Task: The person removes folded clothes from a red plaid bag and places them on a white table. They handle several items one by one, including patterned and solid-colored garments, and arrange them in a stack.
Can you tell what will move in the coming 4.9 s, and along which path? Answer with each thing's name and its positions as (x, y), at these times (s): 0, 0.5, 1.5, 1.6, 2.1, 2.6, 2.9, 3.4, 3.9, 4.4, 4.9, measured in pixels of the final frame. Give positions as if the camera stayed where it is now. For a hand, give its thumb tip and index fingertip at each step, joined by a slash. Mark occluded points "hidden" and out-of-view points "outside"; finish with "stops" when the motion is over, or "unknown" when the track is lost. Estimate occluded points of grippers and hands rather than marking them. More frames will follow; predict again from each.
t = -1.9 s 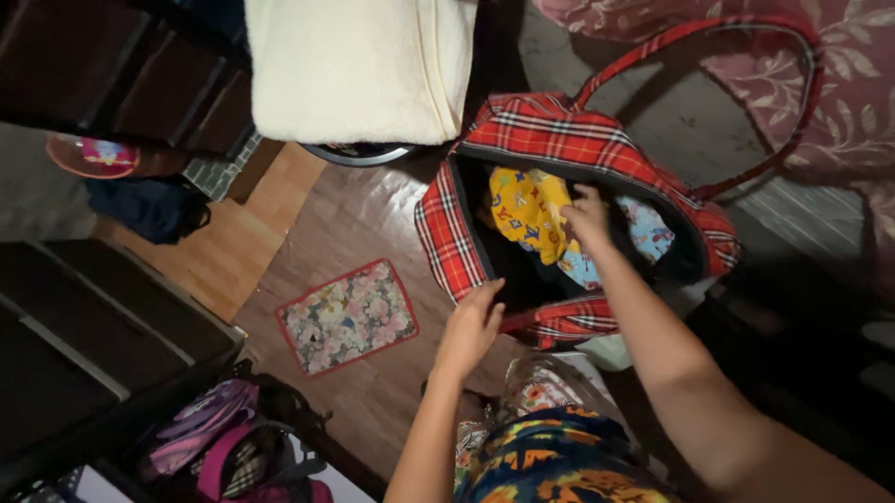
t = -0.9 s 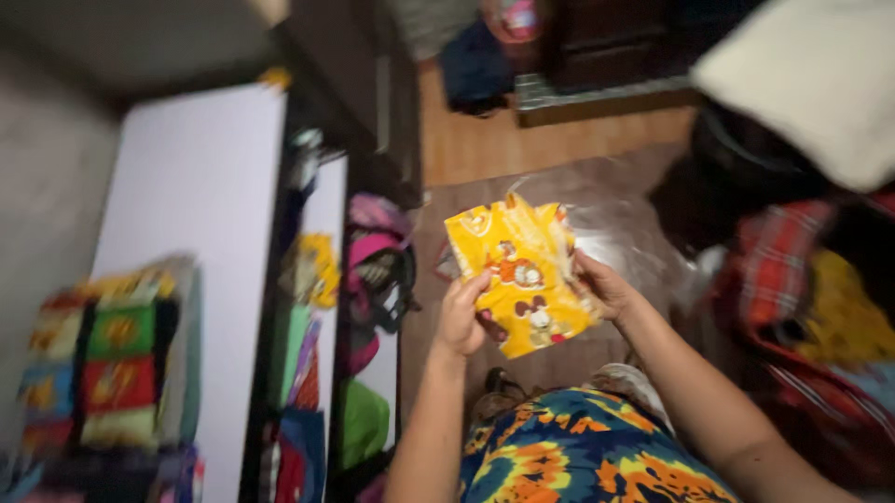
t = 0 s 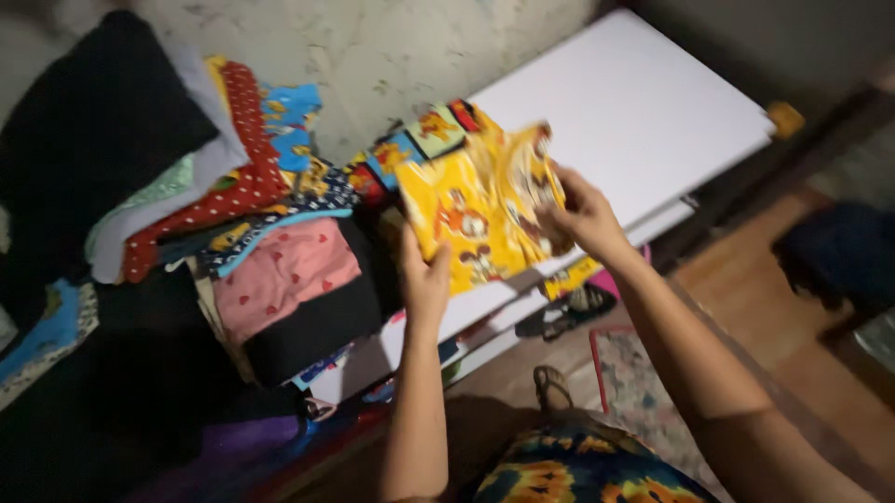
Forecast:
yellow cartoon-print garment: (482, 210) (424, 145) (428, 161) stops
left hand: (448, 243)/(424, 214) (397, 189)/(383, 162) (505, 333)/(490, 290) (532, 368)/(522, 323) (668, 492)/(696, 455) outside outside outside outside outside outside
right hand: (544, 209)/(545, 168) (456, 130)/(457, 100) (550, 324)/(546, 305) (566, 357)/(562, 340) outside/(730, 501) outside outside outside outside outside outside

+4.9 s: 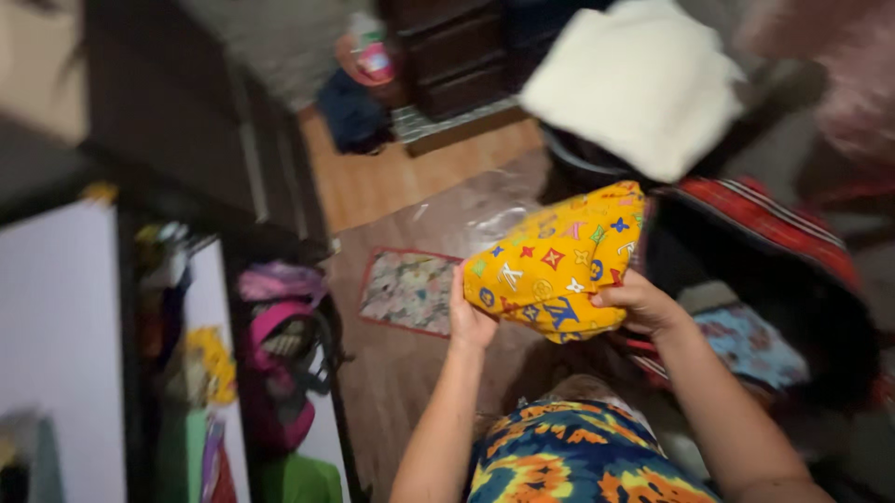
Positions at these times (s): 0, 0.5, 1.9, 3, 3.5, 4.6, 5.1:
yellow monogram-print garment: (557, 265) (349, 360) outside outside stops
left hand: (455, 267)/(479, 253) (315, 390)/(348, 366) outside (174, 494)/(159, 488) (308, 405)/(312, 388) (527, 258)/(533, 245) (581, 231)/(586, 208)
right hand: (596, 301)/(568, 271) (389, 348)/(359, 329) outside (226, 410)/(216, 409) (337, 364)/(331, 357) (618, 244)/(617, 240) (627, 265)/(638, 258)

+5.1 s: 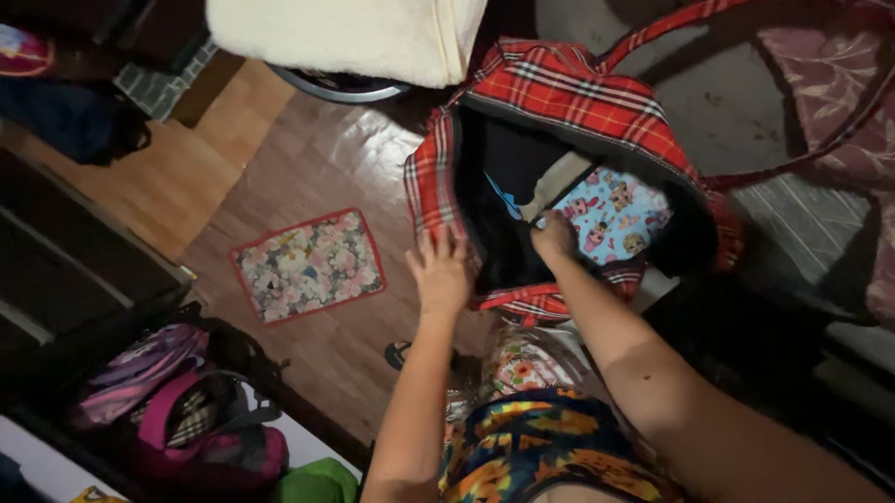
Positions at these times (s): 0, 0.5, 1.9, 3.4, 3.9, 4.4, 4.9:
light blue doll-print garment: (611, 217) (604, 205) (421, 340) outside outside outside outside
left hand: (472, 263)/(464, 233) (461, 256)/(453, 229) (398, 361)/(403, 333) outside outside outside outside
right hand: (534, 229)/(541, 213) (553, 217)/(544, 200) (478, 254)/(464, 249) outside outside outside outside

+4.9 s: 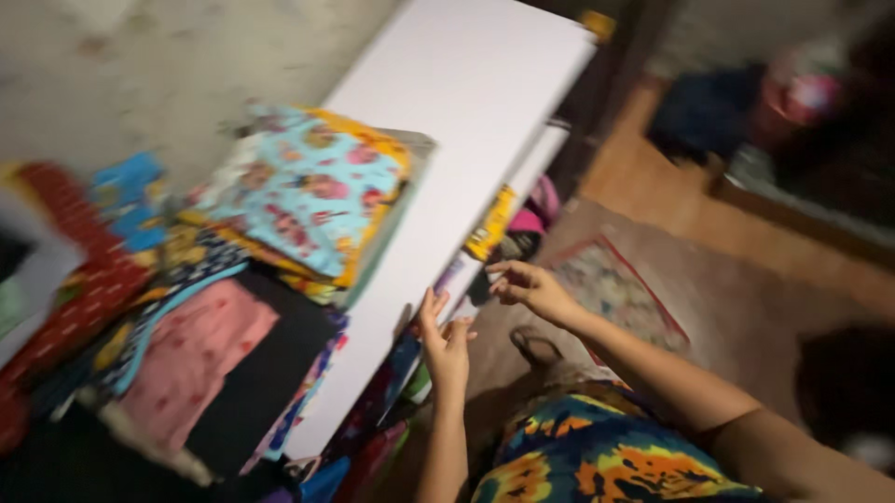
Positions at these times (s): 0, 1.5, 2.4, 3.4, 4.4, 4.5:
left hand: (459, 319)/(429, 290) outside outside outside outside outside
right hand: (503, 289)/(491, 271) outside outside outside outside outside

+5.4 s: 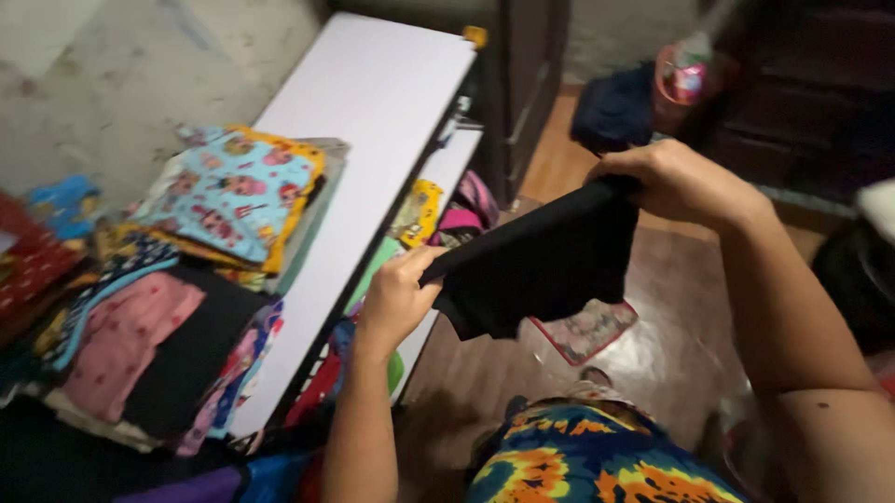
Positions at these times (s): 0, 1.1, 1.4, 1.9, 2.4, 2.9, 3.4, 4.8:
black garment: (538, 263) outside (360, 13) outside (383, 27) (376, 40) (300, 37) (294, 78)
left hand: (439, 277)/(448, 251) (303, 38)/(312, 16) (377, 129)/(375, 109) (328, 45)/(318, 38) (368, 76)/(346, 67) (375, 85)/(371, 97) (319, 103)/(298, 97) (433, 226)/(431, 202)
right hand: (620, 196)/(590, 176) outside (472, 59)/(452, 52) outside (437, 81)/(443, 95) (408, 62)/(404, 55) (358, 73)/(348, 45) (470, 218)/(467, 199)

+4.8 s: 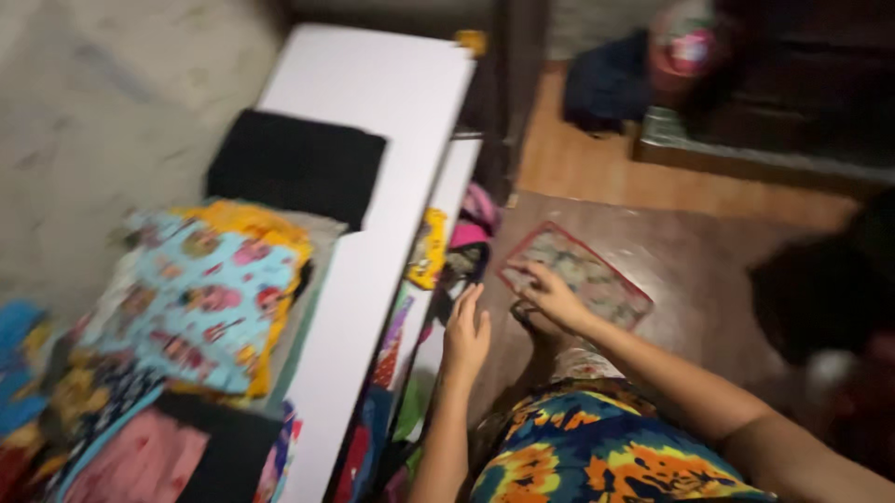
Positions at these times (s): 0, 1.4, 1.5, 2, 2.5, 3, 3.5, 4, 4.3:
beige folded garment: hidden outside outside outside (870, 489) outside outside (823, 365) (664, 337)
left hand: (484, 315)/(478, 287) outside outside outside outside outside outside (837, 398)/(831, 360) (659, 403)/(648, 364)
right hand: (519, 291)/(510, 266) (852, 489)/(840, 491) (842, 479)/(823, 492) outside outside outside outside outside (794, 321)/(774, 311)

